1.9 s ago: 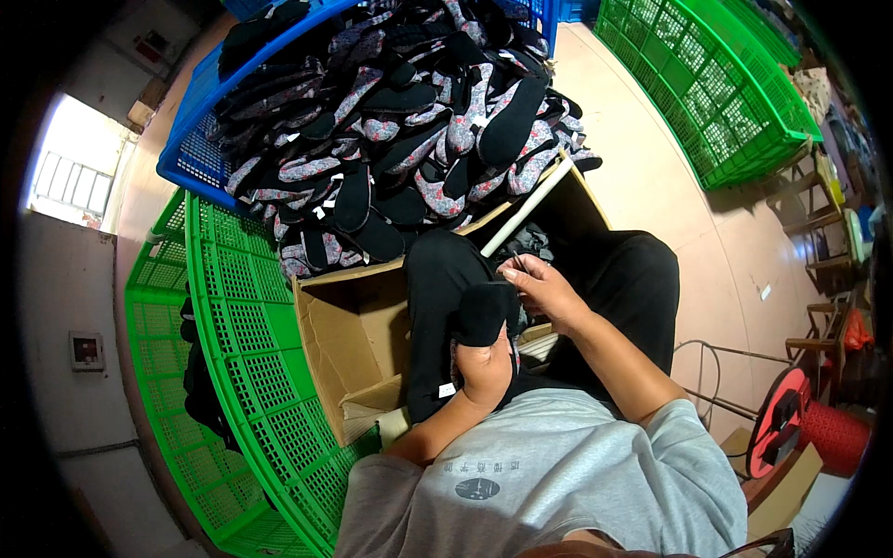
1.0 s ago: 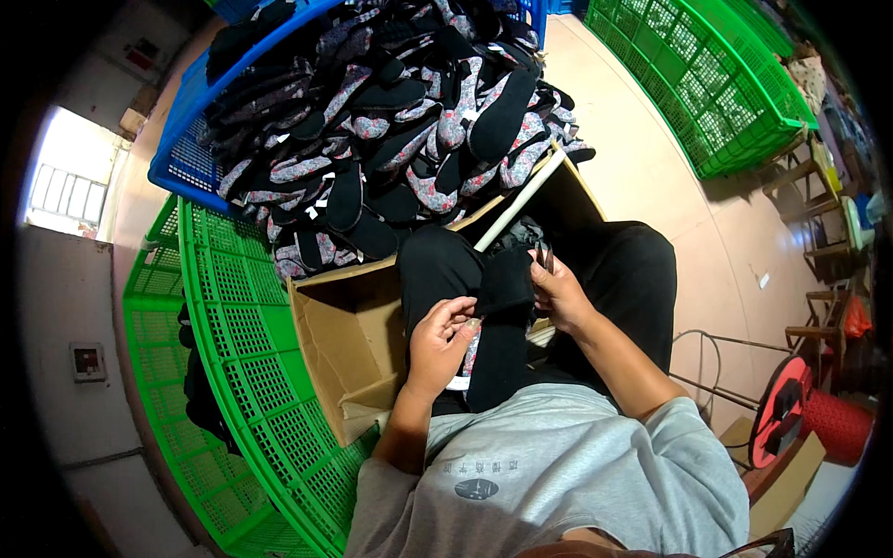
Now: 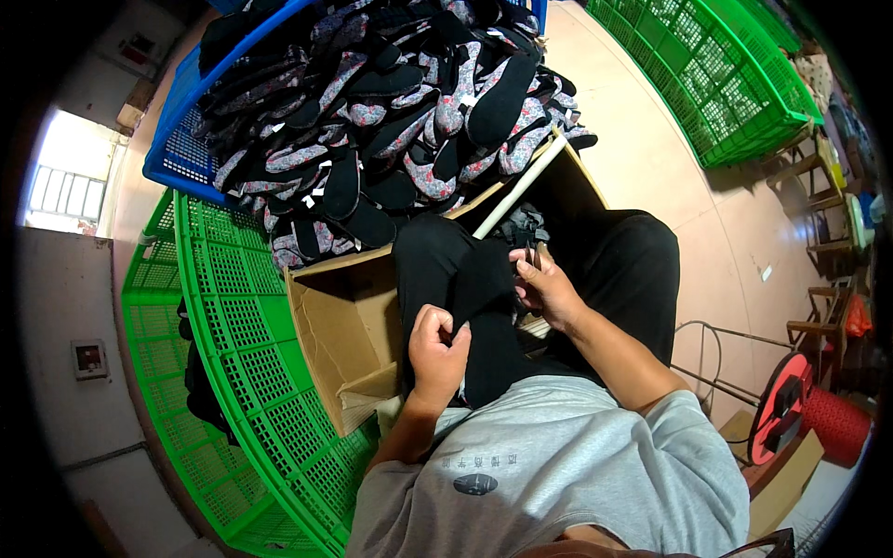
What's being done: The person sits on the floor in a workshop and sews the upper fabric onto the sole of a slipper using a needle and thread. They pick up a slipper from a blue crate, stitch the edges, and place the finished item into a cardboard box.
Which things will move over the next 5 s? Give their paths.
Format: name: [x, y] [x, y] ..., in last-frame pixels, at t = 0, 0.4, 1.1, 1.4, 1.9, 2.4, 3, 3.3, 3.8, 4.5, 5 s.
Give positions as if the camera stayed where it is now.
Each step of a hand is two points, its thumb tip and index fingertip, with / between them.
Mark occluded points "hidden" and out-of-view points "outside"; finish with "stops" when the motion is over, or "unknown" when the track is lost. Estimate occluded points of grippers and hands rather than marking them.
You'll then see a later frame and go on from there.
black slipper with floral lining: [488, 324] [468, 323] [468, 328] [491, 317] [425, 292] [429, 298] [426, 302] [447, 279] [547, 246] [482, 334] [483, 335]
small black thread snips: [533, 257] [508, 292] [511, 291] [522, 295] [532, 274] [528, 278] [525, 283] [541, 277] [614, 237] [494, 337] [488, 310]
left hand: [463, 326]/[448, 333] [443, 318]/[429, 333] [439, 322]/[428, 330] [473, 341]/[460, 353] [408, 297]/[416, 305] [418, 302]/[424, 310] [423, 312]/[428, 316] [451, 291]/[455, 294] [499, 229]/[517, 224] [456, 317]/[452, 320] [451, 315]/[447, 313]
right hand: [518, 261]/[510, 261] [491, 310]/[492, 297] [492, 308]/[501, 302] [497, 299]/[497, 294] [520, 282]/[507, 274] [515, 289]/[504, 279] [511, 293]/[500, 278] [526, 287]/[515, 266] [585, 252]/[589, 222] [485, 357]/[484, 330] [475, 326]/[483, 313]

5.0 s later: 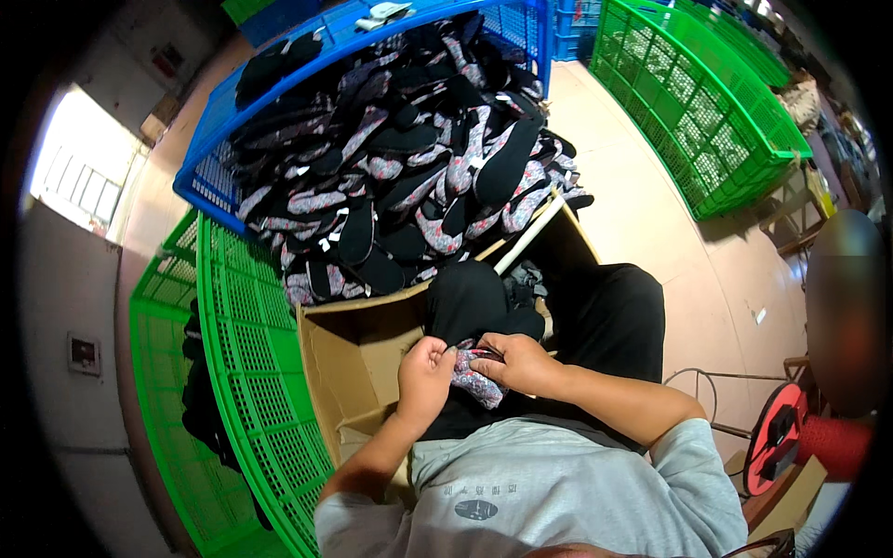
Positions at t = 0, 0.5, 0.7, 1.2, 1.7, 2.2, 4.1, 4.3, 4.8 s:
black slipper with floral lining: [481, 374] [479, 365] [481, 350] [479, 329] [475, 332] [471, 337] [472, 343] [471, 339] [465, 337]
small black thread snips: [487, 352] [476, 331] [489, 312] [503, 302] [497, 310] [493, 317] [500, 333] [492, 332] [482, 330]
left hand: [454, 355]/[450, 354] [457, 341]/[454, 336] [460, 350]/[452, 341] [468, 357]/[457, 347] [463, 353]/[453, 347] [456, 361]/[446, 360] [462, 353]/[467, 326] [457, 338]/[457, 318] [435, 306]/[432, 306]
right hand: [475, 365]/[482, 354] [466, 342]/[473, 336] [469, 328]/[475, 331] [478, 308]/[480, 317] [480, 311]/[487, 314] [481, 315]/[488, 318] [505, 345]/[498, 329] [501, 343]/[494, 329] [493, 339]/[487, 329]

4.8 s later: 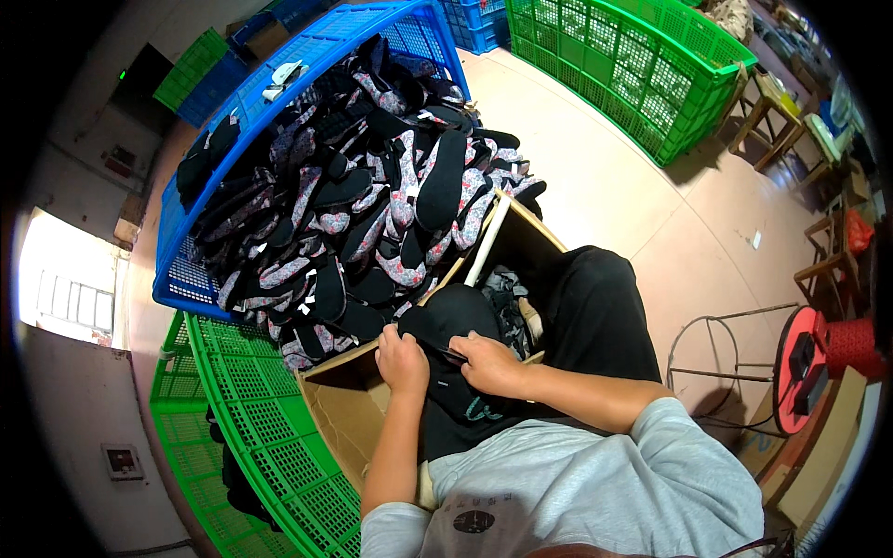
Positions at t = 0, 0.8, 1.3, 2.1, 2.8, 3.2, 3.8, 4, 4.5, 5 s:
black slipper with floral lining: [444, 365] [454, 370] [443, 389] [436, 398] [425, 400] [433, 397] [422, 397] [418, 398] [432, 397] [441, 392]
small black thread snips: [455, 356] [478, 361] [502, 358] [466, 392] [517, 308] [479, 394] [520, 320] [536, 318] [483, 384] [512, 360]
left hand: [411, 342]/[408, 343] [422, 362]/[420, 355] [373, 372]/[374, 341] [377, 371]/[380, 333] [368, 392]/[365, 338] [378, 388]/[376, 336] [363, 390]/[361, 344] [349, 390]/[347, 352] [367, 366]/[367, 349] [375, 364]/[381, 359]
right hand: [468, 361]/[459, 354] [482, 372]/[472, 361] [501, 380]/[488, 369] [463, 402]/[445, 389] [505, 318]/[511, 324] [467, 399]/[457, 389] [509, 330]/[503, 314] [528, 326]/[525, 312] [481, 392]/[458, 371] [489, 366]/[485, 360]

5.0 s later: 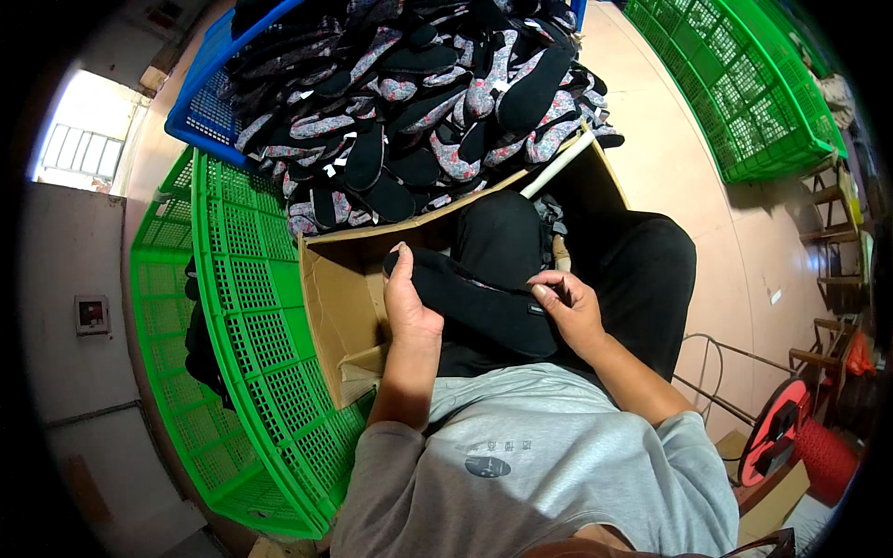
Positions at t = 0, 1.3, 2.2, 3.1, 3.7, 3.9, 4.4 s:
black slipper with floral lining: [472, 301] [504, 286] [501, 287] [495, 281] [485, 279] [493, 280] [495, 280]
small black thread snips: [561, 293] [588, 261] [571, 268] [545, 276] [534, 278] stops
left hand: [404, 248]/[411, 245] [430, 253]/[430, 247] [429, 260]/[442, 244] [431, 249]/[460, 227] unknown
right hand: [536, 291]/[532, 283] [561, 263]/[560, 264] [546, 269]/[547, 273] [525, 273]/[520, 279] stops

